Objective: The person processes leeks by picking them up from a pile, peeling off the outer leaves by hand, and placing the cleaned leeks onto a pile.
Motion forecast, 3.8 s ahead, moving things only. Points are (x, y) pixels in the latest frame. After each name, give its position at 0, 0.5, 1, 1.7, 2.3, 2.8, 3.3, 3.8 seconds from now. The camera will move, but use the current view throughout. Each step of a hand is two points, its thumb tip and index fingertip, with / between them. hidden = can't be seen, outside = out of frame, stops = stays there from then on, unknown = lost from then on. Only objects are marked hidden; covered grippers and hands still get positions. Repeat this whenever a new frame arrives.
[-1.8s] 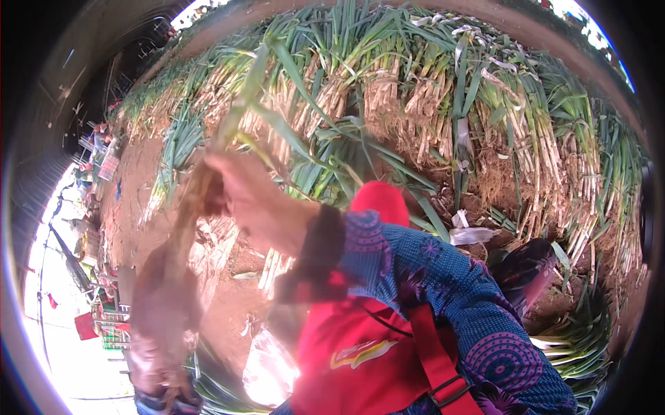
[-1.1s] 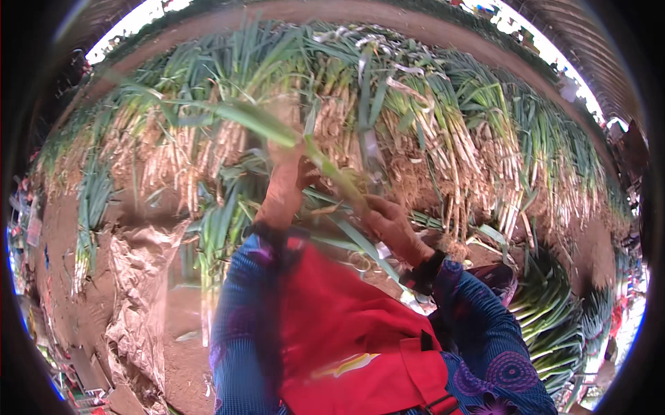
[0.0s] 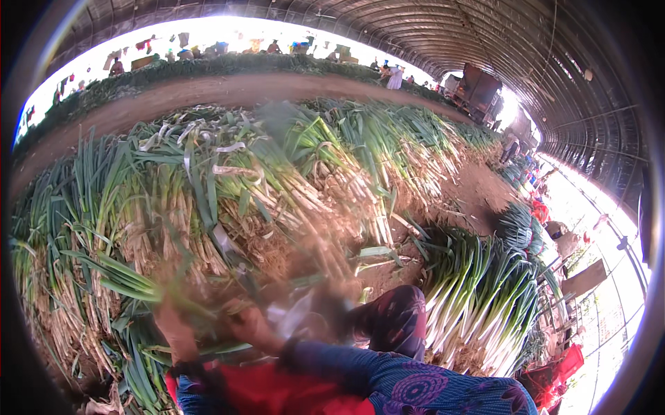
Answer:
long leek with pale green leaves: (171, 298) (147, 323) (167, 314) (203, 295) (207, 295) (203, 309) (211, 301) (210, 310)
left hand: (165, 296)/(165, 290) (134, 324)/(133, 318) (152, 304)/(158, 303) (209, 291)/(208, 291) (201, 290)/(196, 285) (208, 306)/(202, 304) (212, 302)/(207, 295) (214, 312)/(209, 299)
right hand: (224, 314)/(222, 308) (342, 275)/(342, 264) (321, 282)/(320, 280) (214, 303)/(213, 302) (238, 308)/(234, 309) (219, 315)/(214, 307) (229, 314)/(223, 311) (239, 320)/(232, 315)

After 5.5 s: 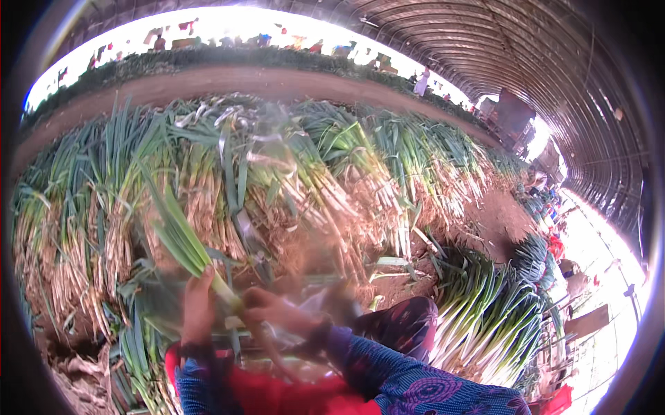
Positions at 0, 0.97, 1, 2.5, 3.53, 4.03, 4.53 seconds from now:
long leek with pale green leaves: (215, 282) (212, 286) (210, 288) (174, 263) (209, 262) (202, 279) (177, 285)
left hand: (206, 269)/(216, 270) (205, 268)/(209, 269) (204, 268)/(208, 270) (137, 259)/(143, 263) (190, 246)/(204, 244) (193, 256)/(216, 257) (144, 252)/(177, 251)
right hand: (245, 314)/(244, 307) (246, 318)/(251, 310) (245, 319)/(250, 311) (425, 249)/(421, 248) (271, 325)/(263, 325) (259, 340)/(253, 343) (278, 316)/(279, 313)

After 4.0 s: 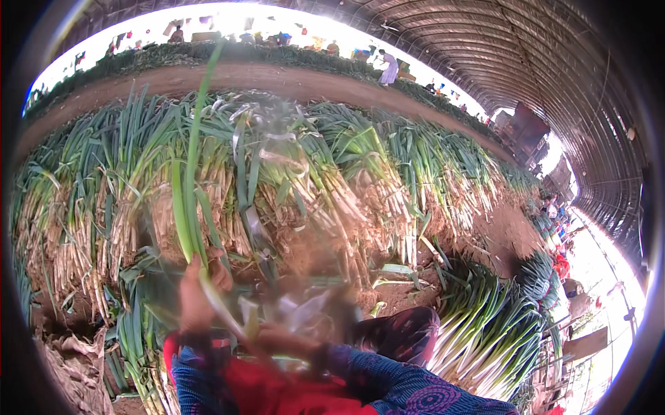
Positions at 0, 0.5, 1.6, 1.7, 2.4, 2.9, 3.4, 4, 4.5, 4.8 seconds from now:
long leek with pale green leaves: (203, 275) (177, 279) (181, 274) (185, 272) (186, 278) (191, 286) (191, 292) (181, 295) (186, 294) (188, 293)
left hand: (195, 251)/(219, 254) (148, 244)/(181, 245) (165, 248)/(172, 254) (167, 245)/(174, 250) (162, 252)/(161, 254) (162, 254)/(165, 255) (149, 256)/(147, 260) (133, 264)/(135, 267) (140, 258)/(142, 262) (146, 254)/(144, 256)
right hand: (256, 339)/(249, 342) (276, 317)/(278, 314) (301, 288)/(297, 280) (270, 304)/(263, 294) (276, 331)/(277, 328) (278, 343)/(280, 343) (306, 316)/(307, 316) (396, 279)/(390, 278) (314, 352)/(306, 347) (310, 359)/(308, 352)

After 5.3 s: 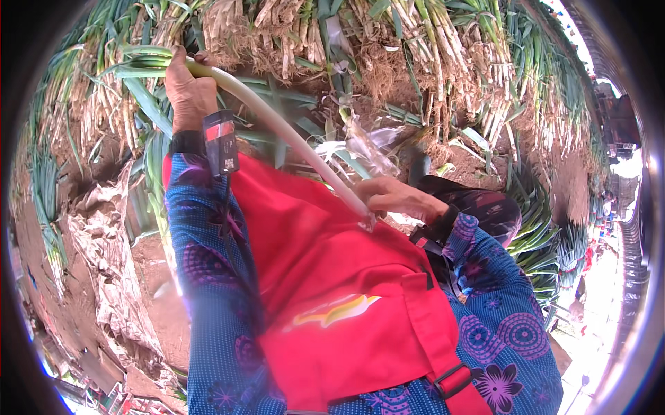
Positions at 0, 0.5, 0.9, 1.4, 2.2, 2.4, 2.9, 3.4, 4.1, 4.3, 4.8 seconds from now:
long leek with pale green leaves: (231, 85) (232, 83) (230, 81) (219, 85) (231, 91) (238, 72) (269, 80) (392, 154) (531, 240) (518, 238) hidden
left hand: (183, 47)/(181, 51) (187, 42)/(186, 45) (173, 39)/(180, 41) (148, 47)/(161, 45) (165, 60)/(172, 64) (208, 47)/(206, 53) (198, 63)/(221, 57) (249, 19)/(286, 25) (339, 36)/(346, 33) (354, 95)/(356, 87) (138, 124)/(147, 121)
right hand: (368, 207)/(363, 210) (369, 220)/(353, 216) (363, 223)/(349, 226) (342, 207)/(339, 214) (389, 191)/(386, 186) (437, 179)/(432, 164) (403, 178)/(391, 178) (507, 236)/(517, 229) (498, 259)/(498, 261) (486, 253)/(487, 253) (506, 194)/(502, 187)

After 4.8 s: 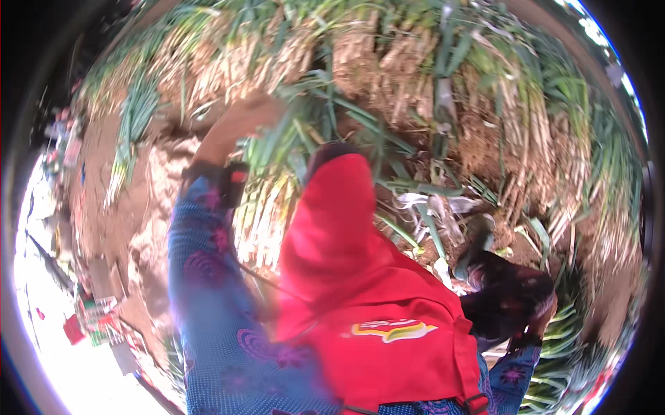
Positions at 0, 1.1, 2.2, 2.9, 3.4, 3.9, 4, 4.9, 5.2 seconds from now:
muddy leek with dark green leaves: hidden (302, 195) (266, 214) (90, 254) (161, 97) (419, 98) (433, 105) (438, 127) (439, 132)
left hand: (274, 107)/(279, 108) (315, 225)/(296, 218) (221, 282)/(215, 275) (66, 335)/(55, 321) (158, 164)/(158, 164) (414, 152)/(417, 159) (434, 180)/(436, 179) (437, 137)/(431, 132) (448, 149)/(448, 147)
right hand: (547, 291)/(546, 283) (571, 266)/(570, 263) (527, 194)/(524, 199) (484, 167)/(486, 169) (494, 171)/(491, 170) (425, 168)/(406, 174) (435, 185)/(423, 188) (444, 241)/(455, 232) (446, 231)/(440, 234)

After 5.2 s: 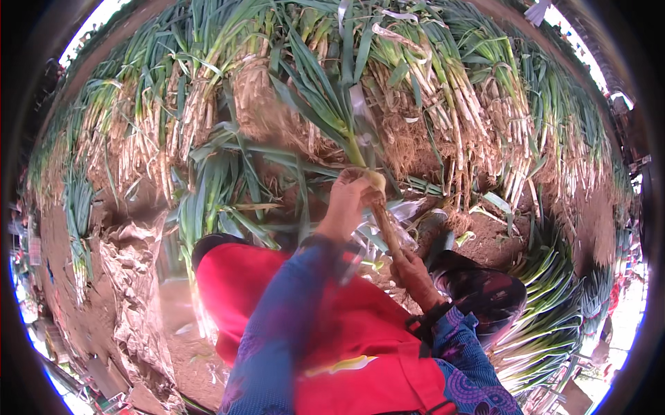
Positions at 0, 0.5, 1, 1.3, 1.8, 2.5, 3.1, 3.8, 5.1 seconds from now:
muddy leek with dark green leaves: (355, 156) (358, 154) (362, 149) (369, 144) (364, 130) (340, 122) (340, 121) (300, 146) (335, 173)
left hand: (370, 173)/(368, 170) (291, 178)/(287, 168) (351, 144)/(355, 145) (359, 140)/(367, 140) (357, 126)/(363, 126) (332, 122)/(347, 119) (327, 130)/(347, 130) (367, 263)/(369, 258) (311, 172)/(311, 167)
right hand: (395, 252)/(391, 255) (398, 243)/(394, 243) (414, 281)/(422, 267) (411, 274)/(419, 262) (409, 254)/(415, 249) (388, 270)/(383, 265) (385, 258)/(380, 253) (398, 266)/(376, 274) (388, 240)/(368, 256)

